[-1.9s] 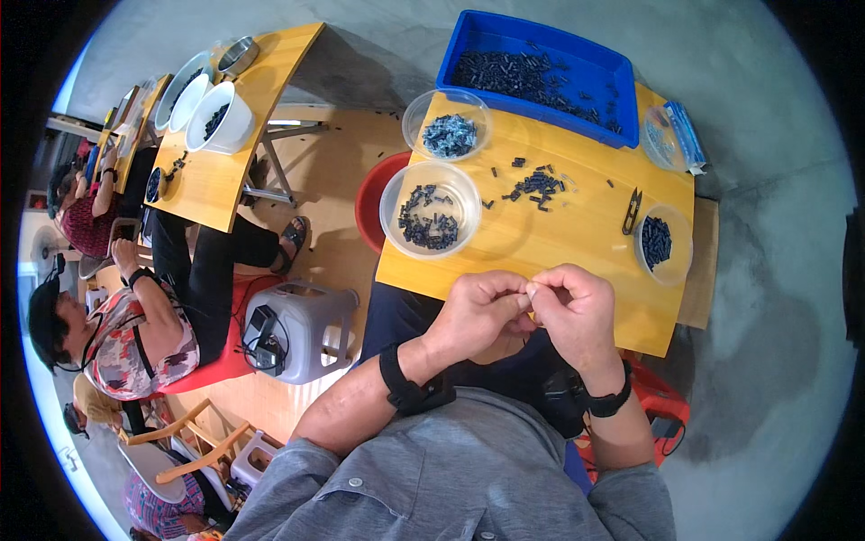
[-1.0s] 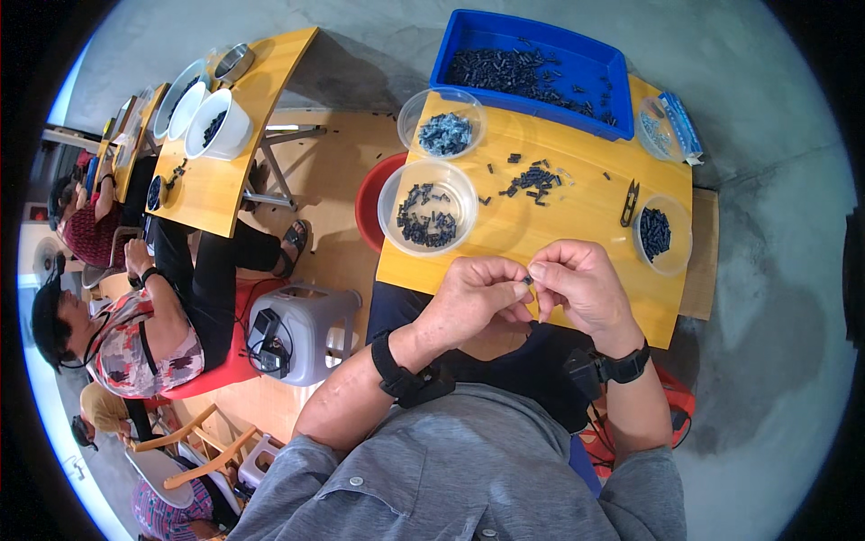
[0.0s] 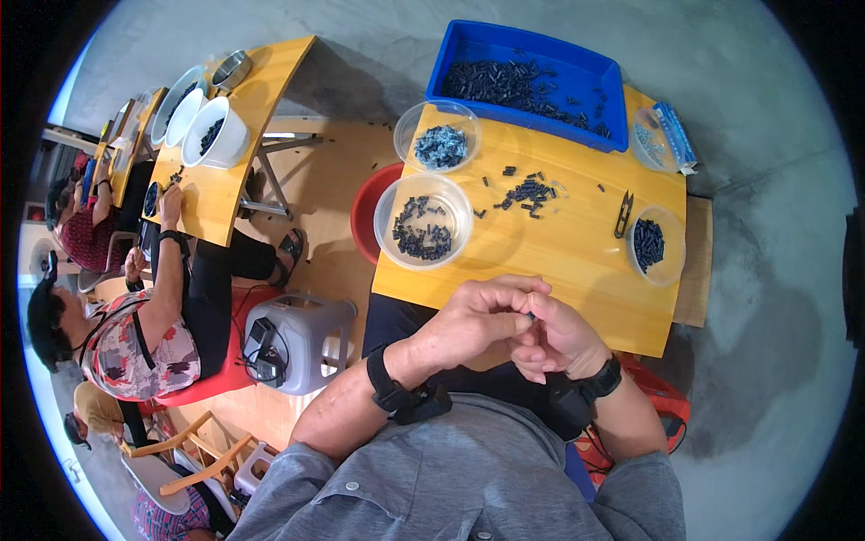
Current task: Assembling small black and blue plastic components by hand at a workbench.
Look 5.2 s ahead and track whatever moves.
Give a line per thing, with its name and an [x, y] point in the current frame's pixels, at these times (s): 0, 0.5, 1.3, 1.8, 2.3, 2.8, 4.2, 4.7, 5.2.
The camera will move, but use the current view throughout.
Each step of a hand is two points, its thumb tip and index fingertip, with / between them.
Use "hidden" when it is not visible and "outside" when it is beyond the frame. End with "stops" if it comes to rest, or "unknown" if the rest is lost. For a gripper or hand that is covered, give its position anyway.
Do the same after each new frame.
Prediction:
small black and blue plastic assembly: [531, 316] [525, 310] [517, 300] hidden hidden hidden hidden hidden hidden
small black and blue plastic component: hidden hidden hidden hidden hidden hidden [538, 249] [519, 296] [506, 298]
left hand: [525, 320]/[541, 317] [519, 313]/[539, 306] [509, 312]/[517, 312] [502, 315]/[508, 293] [490, 293]/[493, 289] [486, 291]/[489, 293] [504, 275]/[508, 264] [515, 288]/[517, 296] [503, 303]/[508, 301]
right hand: [531, 287]/[531, 338] [517, 286]/[521, 324] [529, 271]/[517, 325] [646, 243]/[634, 273] [584, 226]/[587, 228] [544, 225]/[547, 224] [550, 251]/[543, 244] [524, 288]/[516, 284] [560, 225]/[560, 220]

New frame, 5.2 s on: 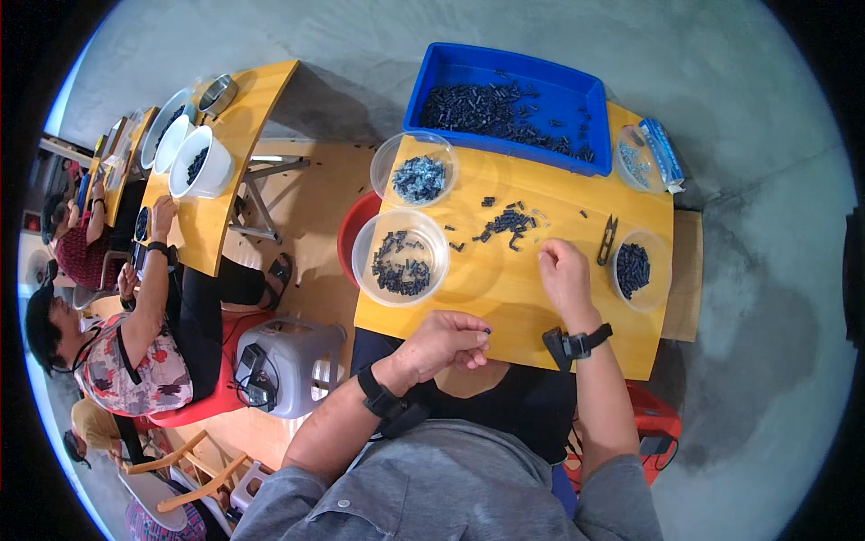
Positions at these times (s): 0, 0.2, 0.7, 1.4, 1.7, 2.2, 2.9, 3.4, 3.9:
small black and blue plastic component: [487, 331] [480, 324] [478, 323] [487, 327] [487, 336] [483, 341] [503, 338] [507, 348] [505, 345]
left hand: [483, 337]/[489, 334] [479, 330]/[484, 329] [476, 331]/[479, 329] [485, 333]/[489, 327] [484, 344]/[488, 339] [483, 347]/[487, 342] [499, 344]/[505, 338] [503, 357]/[509, 351] [502, 353]/[507, 350]
right hand: [542, 255]/[543, 249] [539, 246]/[542, 241] [541, 245]/[544, 241] [547, 276]/[541, 271] [542, 289]/[535, 285] [555, 300]/[547, 290] [529, 333]/[522, 332] [525, 351]/[518, 347] [521, 349]/[513, 347]

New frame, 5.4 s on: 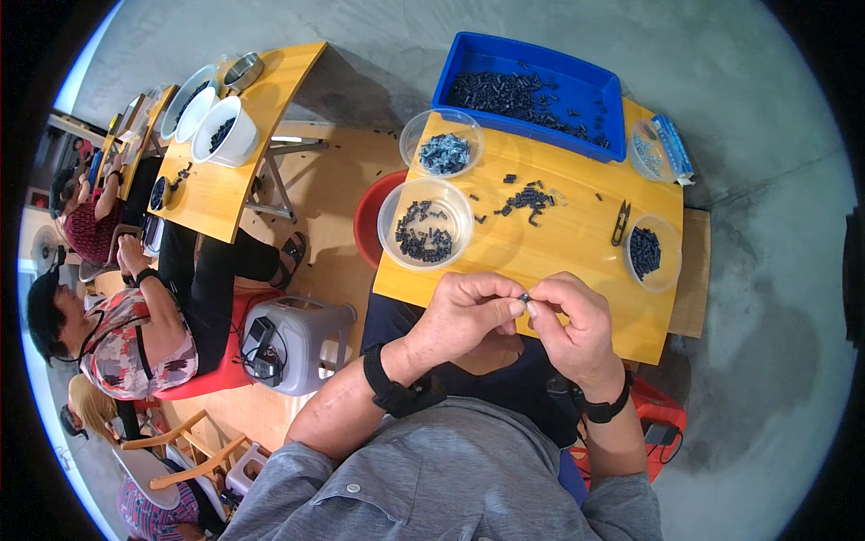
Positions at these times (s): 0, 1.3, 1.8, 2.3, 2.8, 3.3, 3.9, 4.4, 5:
small black plastic sleeve: [534, 223] [534, 223] [532, 222] [541, 258] [524, 292] [518, 294] [520, 294] [516, 293] [532, 284]
right hand: [536, 305]/[536, 299] [539, 278]/[537, 278] [537, 229]/[538, 224] [549, 260]/[544, 255] [537, 295]/[533, 289] [528, 299]/[526, 291] [532, 295]/[529, 289] [526, 291]/[523, 285] [539, 283]/[537, 276]

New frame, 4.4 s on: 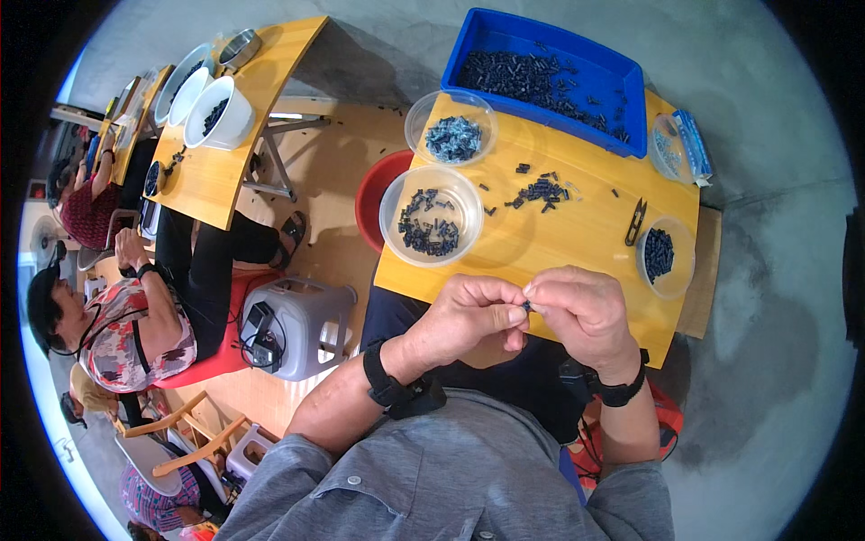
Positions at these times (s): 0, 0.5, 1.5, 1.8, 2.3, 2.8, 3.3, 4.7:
small black and blue plastic component: [526, 306] [542, 303] [529, 308] [531, 305] [525, 296] [532, 310] [546, 310] [541, 283]
small black plastic sleeve: [528, 307] [549, 310] [544, 321] [542, 319] [528, 304] [539, 310] [551, 316] [543, 283]
left hand: [521, 311]/[531, 312] [540, 313]/[546, 310] [526, 319]/[531, 313] [527, 316]/[533, 308] [521, 306]/[529, 301] [532, 313]/[541, 315] [540, 315]/[549, 317] [535, 291]/[542, 286]
right hand: [538, 302]/[536, 297] [555, 301]/[554, 294] [553, 315]/[554, 304] [551, 312]/[552, 302] [542, 301]/[541, 294] [541, 311]/[538, 303] [559, 308]/[552, 302] [567, 267]/[546, 288]

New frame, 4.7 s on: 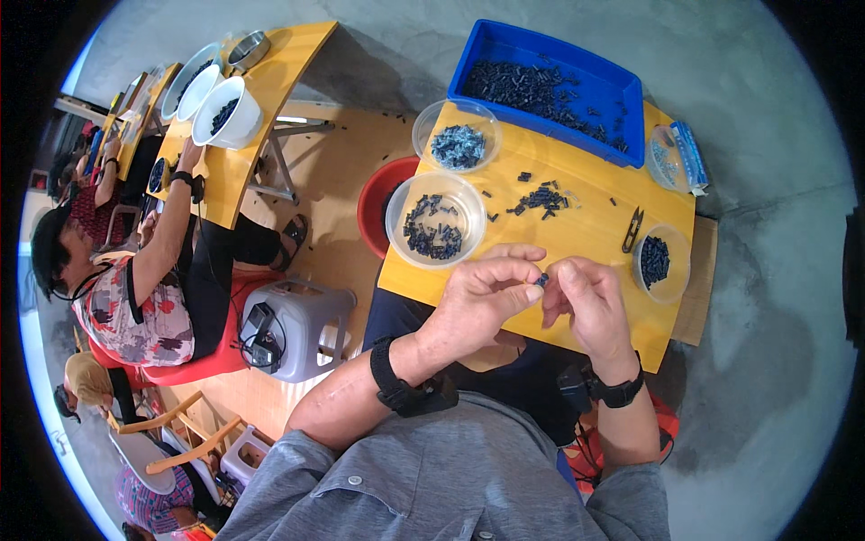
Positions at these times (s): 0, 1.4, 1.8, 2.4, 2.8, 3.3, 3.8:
small black and blue plastic component: hidden hidden hidden hidden hidden [532, 239] [532, 267]
left hand: [536, 289]/[543, 285] [530, 334]/[544, 329] [519, 314]/[522, 295] [494, 292]/[497, 289] [494, 292]/[497, 292] [499, 283]/[503, 277] [521, 280]/[524, 264]
right hand: [567, 266]/[547, 287] [533, 306]/[510, 327] [657, 245]/[659, 267] [525, 225]/[535, 217] [517, 221]/[528, 210] [530, 245]/[531, 237] [540, 274]/[539, 265]

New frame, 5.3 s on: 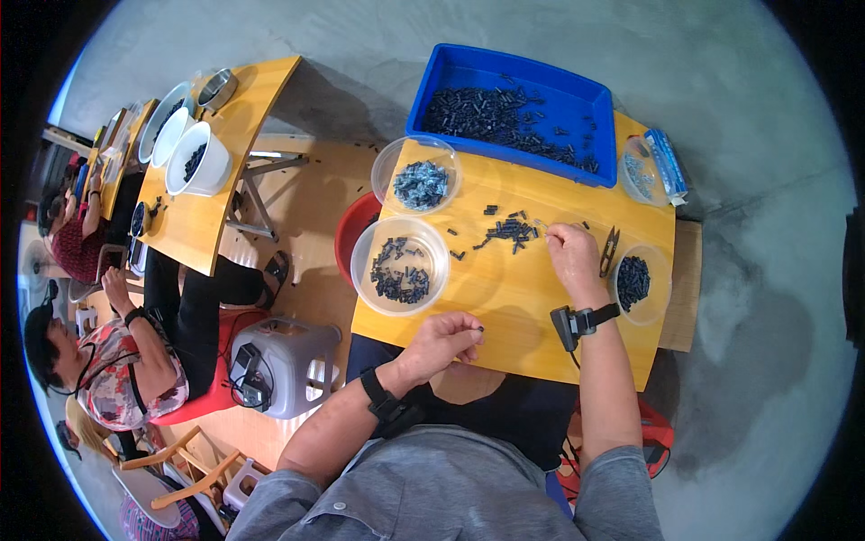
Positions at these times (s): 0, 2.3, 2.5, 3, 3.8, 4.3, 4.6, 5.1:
small black and blue plastic component: [481, 329] [497, 329] [498, 330] [498, 331] [491, 352] [485, 346] [480, 331] [474, 315]
left hand: [477, 332]/[480, 334] [495, 333]/[500, 336] [495, 334]/[501, 337] [495, 332]/[503, 338] [488, 358]/[491, 357] [482, 353]/[485, 353] [477, 336]/[481, 336] [473, 320]/[475, 319]
right hand: [551, 236]/[552, 234] [512, 334]/[511, 330] [513, 335]/[512, 331] [512, 335]/[510, 332] [492, 260]/[490, 252] [486, 252]/[485, 248] [494, 260]/[496, 259] [538, 301]/[538, 295]

